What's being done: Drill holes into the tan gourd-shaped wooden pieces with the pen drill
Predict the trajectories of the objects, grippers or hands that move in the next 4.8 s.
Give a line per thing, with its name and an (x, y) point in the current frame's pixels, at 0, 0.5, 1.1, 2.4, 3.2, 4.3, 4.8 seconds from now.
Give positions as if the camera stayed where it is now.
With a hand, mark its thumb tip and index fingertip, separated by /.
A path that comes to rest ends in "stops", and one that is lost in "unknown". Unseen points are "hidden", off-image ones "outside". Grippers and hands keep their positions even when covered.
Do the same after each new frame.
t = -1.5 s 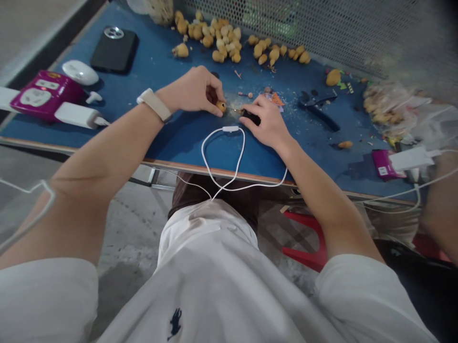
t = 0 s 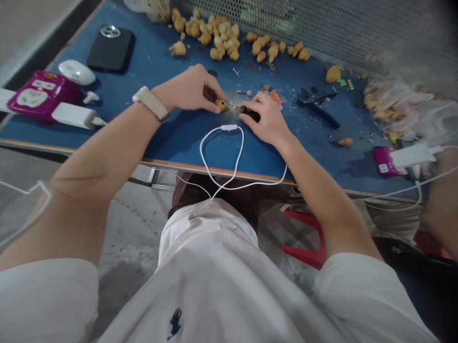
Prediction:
left hand: (222, 112)/(225, 105) (224, 114)/(219, 106) (226, 116)/(211, 102) (227, 117)/(215, 104) (225, 117)/(215, 104) (225, 116)/(214, 103) (224, 114)/(221, 105)
right hand: (232, 117)/(233, 109) (232, 117)/(233, 110) (229, 117)/(233, 117) (226, 118)/(235, 120) (228, 118)/(236, 120) (225, 117)/(231, 116) (227, 117)/(232, 115)

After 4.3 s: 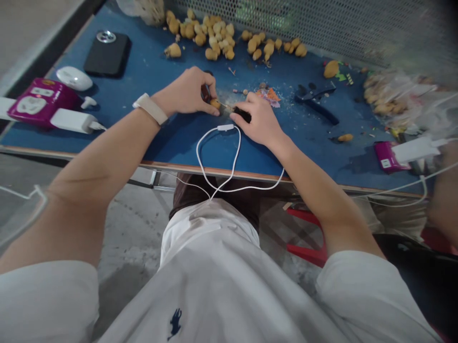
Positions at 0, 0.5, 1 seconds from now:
left hand: (222, 116)/(210, 103) (220, 114)/(218, 105) (220, 113)/(220, 105)

